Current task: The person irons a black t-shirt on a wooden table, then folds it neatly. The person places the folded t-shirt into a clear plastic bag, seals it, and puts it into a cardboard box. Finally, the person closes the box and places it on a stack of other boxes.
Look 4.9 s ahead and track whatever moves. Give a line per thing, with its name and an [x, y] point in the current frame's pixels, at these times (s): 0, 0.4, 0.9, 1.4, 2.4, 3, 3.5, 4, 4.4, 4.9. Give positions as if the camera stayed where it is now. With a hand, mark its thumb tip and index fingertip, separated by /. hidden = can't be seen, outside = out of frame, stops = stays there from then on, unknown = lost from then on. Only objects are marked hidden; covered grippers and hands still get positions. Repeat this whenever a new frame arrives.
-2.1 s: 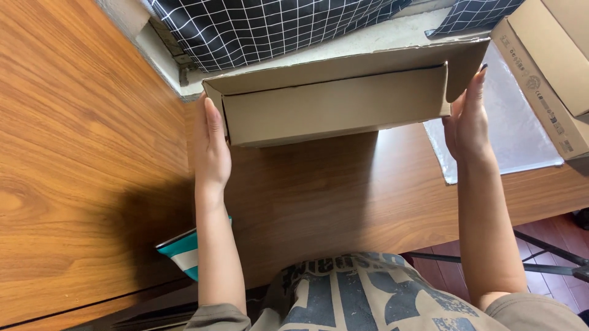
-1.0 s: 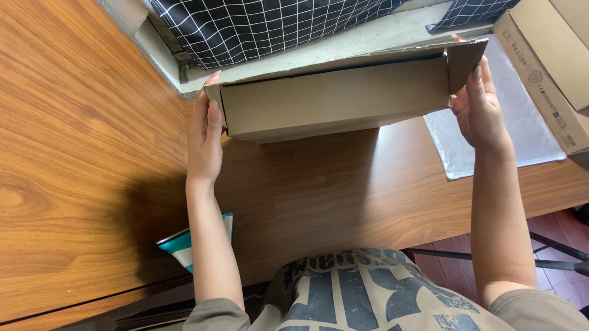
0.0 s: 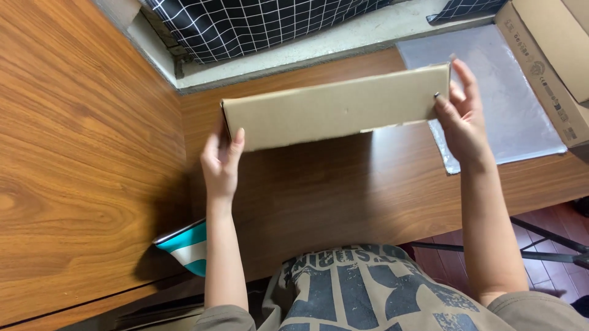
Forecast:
flat brown cardboard box: [336, 109] [339, 150] [336, 167] [335, 217] outside outside outside outside outside outside
left hand: [240, 135]/[223, 112] [267, 194]/[259, 186] [277, 200]/[266, 213] [268, 258]/[256, 263] outside outside outside outside outside outside
right hand: [441, 100]/[456, 63] [429, 165]/[435, 152] [422, 185]/[413, 184] [414, 231]/[418, 239] outside outside outside outside/[170, 305] [146, 309]/[158, 292] [149, 292]/[154, 281]

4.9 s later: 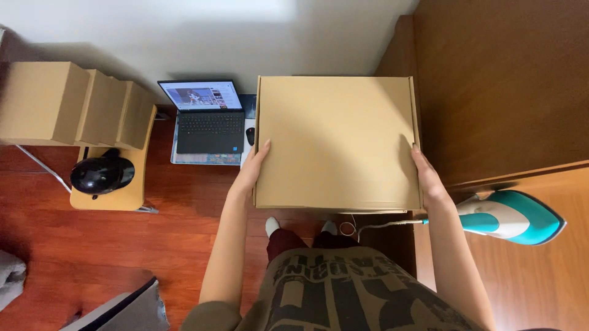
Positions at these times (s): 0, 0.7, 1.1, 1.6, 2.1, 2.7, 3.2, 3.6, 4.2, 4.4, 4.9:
flat brown cardboard box: [337, 143] [337, 139] [340, 140] [350, 155] [350, 155] [350, 155] [350, 155] hidden hidden hidden hidden
left hand: [279, 136]/[266, 132] [319, 150]/[305, 127] [318, 158]/[305, 132] [328, 201]/[342, 195] [331, 322]/[347, 318] outside outside outside outside outside outside
right hand: [418, 150]/[415, 147] [367, 156]/[376, 134] [367, 161]/[378, 140] [378, 250]/[414, 245] outside outside outside outside outside outside outside

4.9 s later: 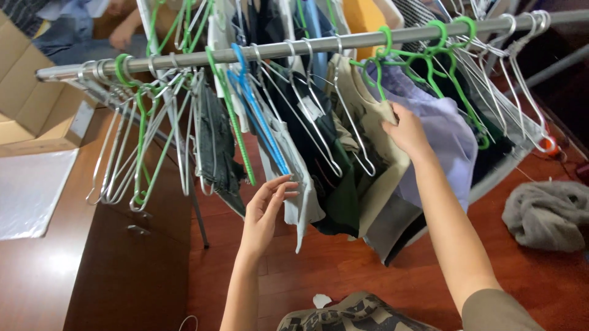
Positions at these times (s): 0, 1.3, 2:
light grey top on a hanger: [294, 173] [293, 171] [312, 178]
beige printed t-shirt on a hanger: [377, 147] [371, 134] [373, 146]
left hand: [281, 190]/[290, 177] [296, 137]/[283, 105] [322, 148]/[317, 118]
right hand: [380, 122]/[384, 101] [384, 126]/[390, 114] [385, 117]/[382, 99]

